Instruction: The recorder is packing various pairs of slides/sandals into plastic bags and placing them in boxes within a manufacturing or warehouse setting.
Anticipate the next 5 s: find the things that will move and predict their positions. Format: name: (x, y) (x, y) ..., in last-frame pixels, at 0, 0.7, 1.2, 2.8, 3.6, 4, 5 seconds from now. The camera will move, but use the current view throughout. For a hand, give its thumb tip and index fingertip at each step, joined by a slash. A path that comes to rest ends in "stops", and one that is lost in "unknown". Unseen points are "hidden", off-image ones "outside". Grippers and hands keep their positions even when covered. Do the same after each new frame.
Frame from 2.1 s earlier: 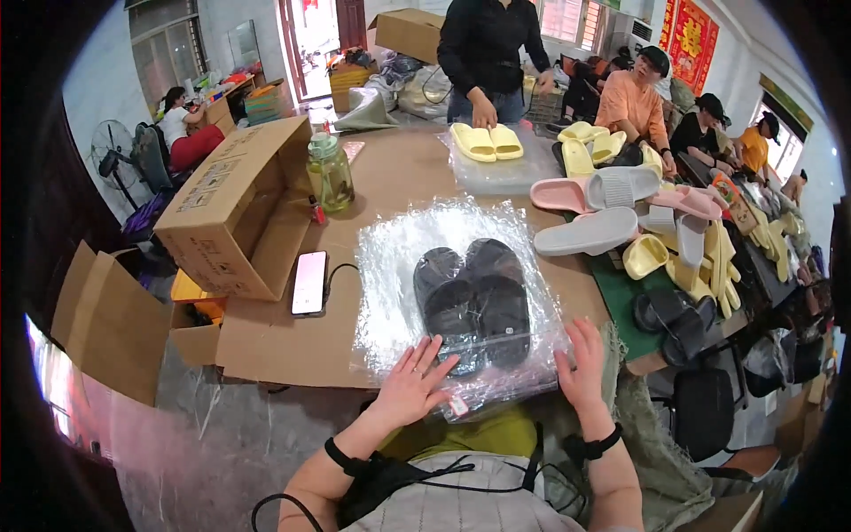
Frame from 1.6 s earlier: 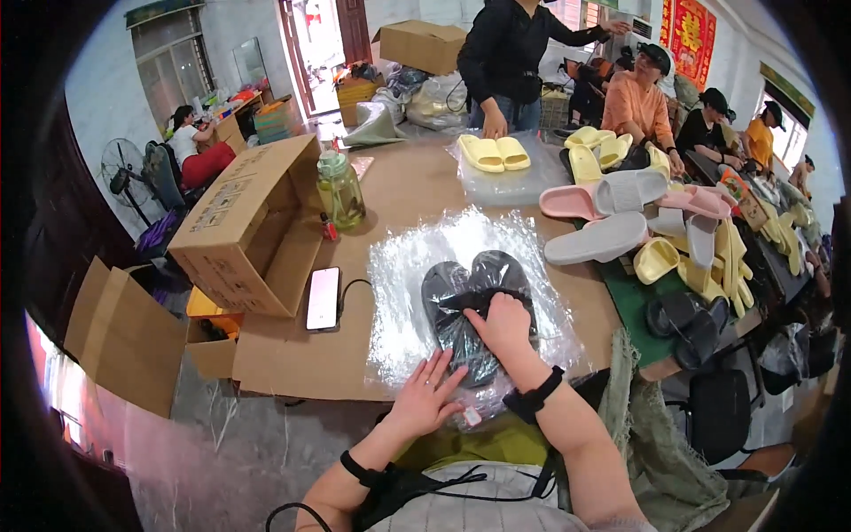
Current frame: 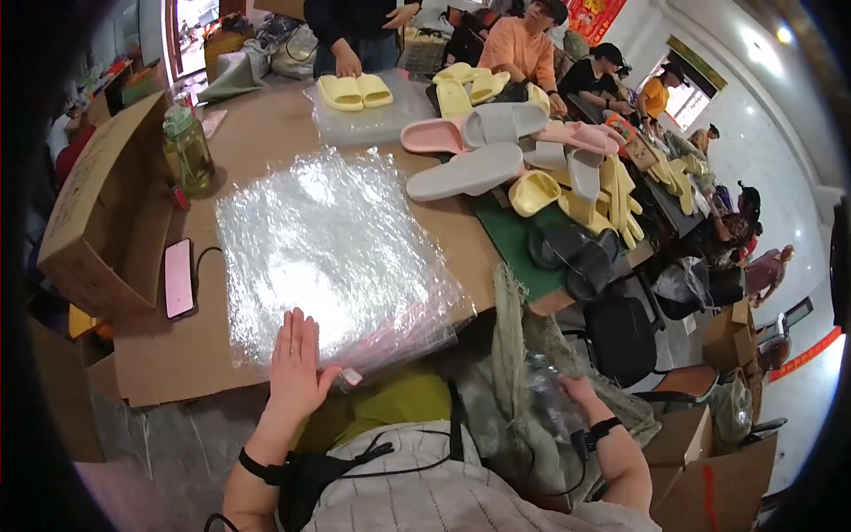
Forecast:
pair of black slides: (574, 255) (588, 257) (571, 253) (409, 244) (447, 282) (466, 288) (453, 313)
left hand: (333, 368)/(306, 318) (347, 362)/(321, 313) (353, 361)/(327, 313) (357, 358)/(333, 312) (357, 359)/(333, 312) (354, 341)/(333, 306) (330, 313)/(333, 299)
right hand: (560, 380)/(564, 380) (591, 265)/(607, 234) (574, 251)/(573, 247) (413, 231)/(433, 235) (452, 266)/(470, 272) (468, 274)/(484, 280) (478, 312)/(475, 294)

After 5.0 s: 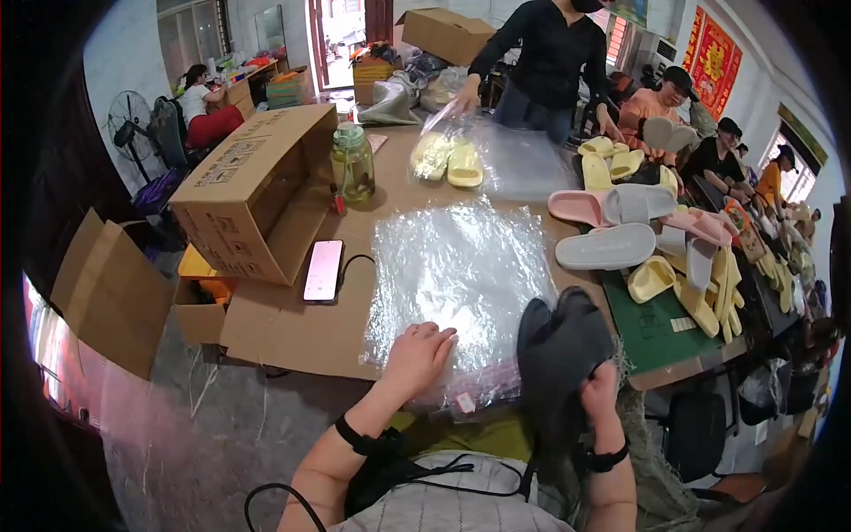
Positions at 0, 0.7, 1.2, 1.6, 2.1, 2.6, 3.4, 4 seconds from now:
pair of black slides: (562, 366) (524, 376) (493, 360) (489, 311) (471, 287) (473, 294) stops
left hand: (449, 345)/(452, 334) (471, 358)/(484, 333) (482, 371)/(503, 347) (491, 383)/(518, 361) (451, 373)/(462, 333) (412, 365)/(419, 344) (410, 381)/(411, 372) (433, 367)/(444, 342)
right hand: (574, 373)/(575, 357) (522, 378)/(540, 382) (496, 358)/(511, 355) (486, 313)/(504, 317) (468, 309)/(490, 278) (569, 366)/(570, 344) (554, 356)/(549, 358) (543, 330)/(547, 336)

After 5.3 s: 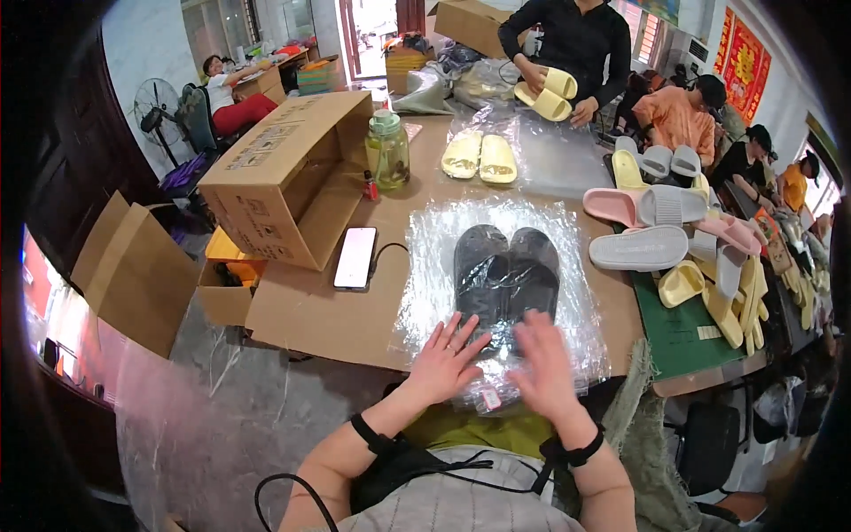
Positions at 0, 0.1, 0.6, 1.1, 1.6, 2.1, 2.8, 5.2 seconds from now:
pair of black slides: (507, 286) (507, 286) (507, 286) (507, 286) (507, 286) (500, 282) (556, 332) hidden
clear plastic bag: (503, 298) (503, 298) (502, 296) (502, 296) (502, 296) (499, 290) (556, 343) hidden
pair of light grey slides: (654, 227) (654, 227) (654, 227) (654, 227) (654, 227) (654, 227) (654, 227) (622, 234)
left hand: (477, 371)/(487, 335) (478, 372)/(488, 336) (477, 371)/(487, 335) (477, 372)/(485, 336) (477, 372)/(486, 336) (477, 371)/(481, 330) (478, 372)/(466, 328) (474, 372)/(462, 329)
right hand: (506, 374)/(522, 326) (489, 383)/(498, 335) (562, 360)/(581, 325) (522, 368)/(534, 331) (525, 311)/(539, 300) (495, 274)/(512, 277) (566, 330)/(576, 337) (616, 284)/(628, 280)

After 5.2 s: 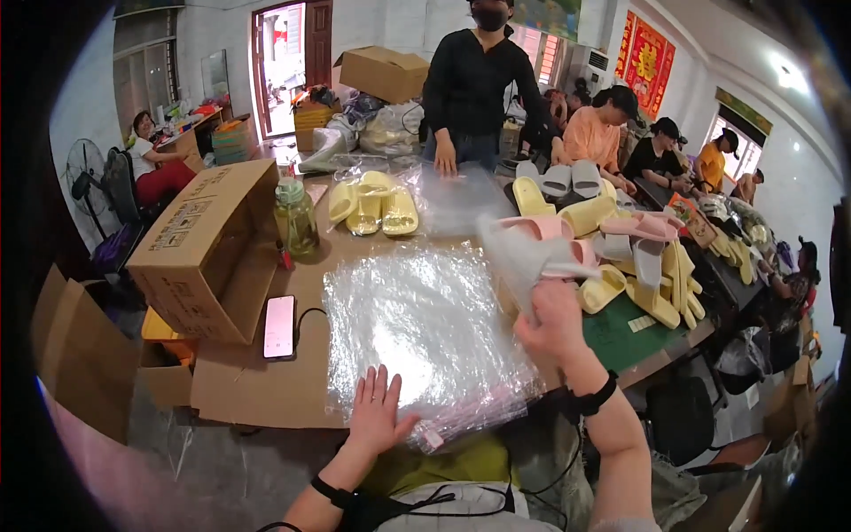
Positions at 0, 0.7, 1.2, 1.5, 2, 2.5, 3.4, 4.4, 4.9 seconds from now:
pair of light grey slides: (529, 263) (486, 349) (499, 342) (428, 373) (514, 345) (553, 391) (523, 425) (477, 404) (438, 331)
left hand: (416, 418)/(395, 379) (417, 417)/(398, 378) (418, 418)/(398, 377) (414, 423)/(399, 387) (420, 420)/(396, 376) (428, 426)/(419, 379) (416, 396)/(419, 387) (443, 413)/(458, 390) (435, 416)/(454, 394)
right hand: (532, 310)/(542, 304) (491, 347)/(507, 330) (509, 333)/(515, 327) (431, 371)/(437, 360) (518, 334)/(528, 336) (557, 381)/(560, 362) (531, 426)/(533, 404) (480, 404)/(492, 402) (438, 326)/(449, 327)

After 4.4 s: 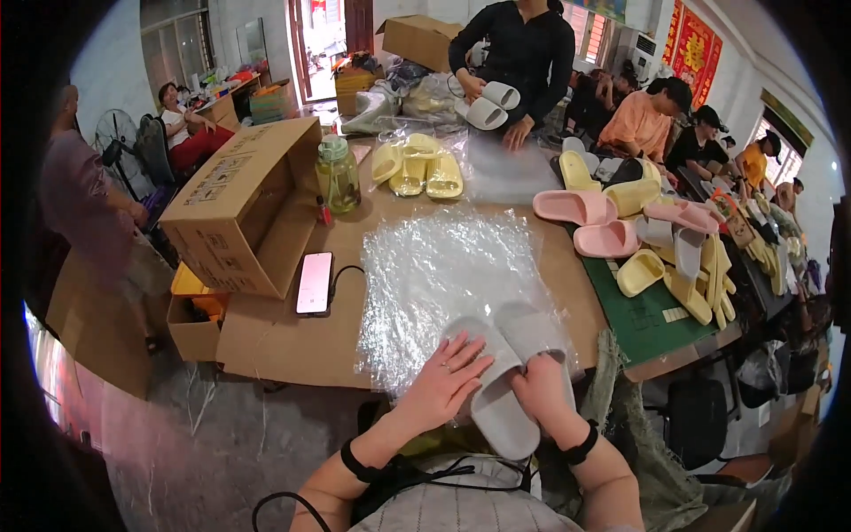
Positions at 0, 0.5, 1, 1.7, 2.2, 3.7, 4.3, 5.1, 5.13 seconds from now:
pair of light grey slides: (509, 372) (477, 295) (472, 293) (480, 284) stops
clear plastic bag: (459, 306) (471, 304) (462, 310) (469, 310) (473, 297) stops
left hand: (474, 380)/(491, 357) (466, 381)/(487, 360) (429, 360)/(438, 329) (448, 400)/(454, 360) (439, 327)/(439, 324) (452, 301)/(446, 298) (449, 304)/(445, 301) (478, 335)/(472, 331) (477, 332)/(472, 329)
right hand: (510, 374)/(522, 374) (475, 291)/(486, 293) (478, 317)/(495, 287) (497, 389)/(492, 361) (514, 326)/(519, 316) (507, 367)/(506, 354) (499, 373)/(497, 368) (520, 332)/(524, 328) (520, 338)/(524, 333)

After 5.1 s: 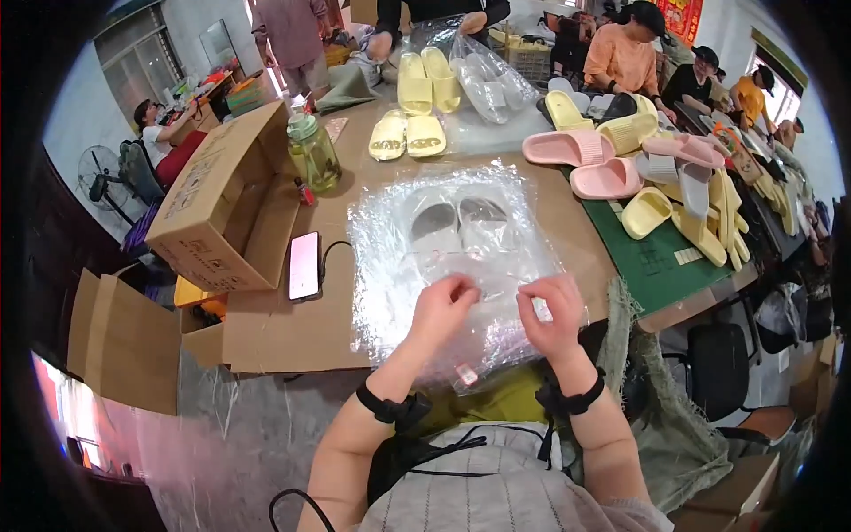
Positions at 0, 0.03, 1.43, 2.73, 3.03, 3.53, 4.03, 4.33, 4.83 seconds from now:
left hand: (475, 296)/(469, 292) (474, 293)/(470, 291) (474, 297)/(469, 285) (478, 300)/(472, 287) (479, 304)/(473, 294) (492, 362)/(484, 342) (488, 354)/(481, 321) (476, 333)/(473, 325) (465, 308)/(465, 307)
right hand: (516, 290)/(519, 285) (517, 296)/(520, 291) (494, 308)/(498, 300) (490, 307)/(494, 302) (500, 311)/(505, 307) (524, 333)/(525, 336) (514, 344)/(518, 347) (520, 348)/(527, 348) (505, 335)/(509, 330)

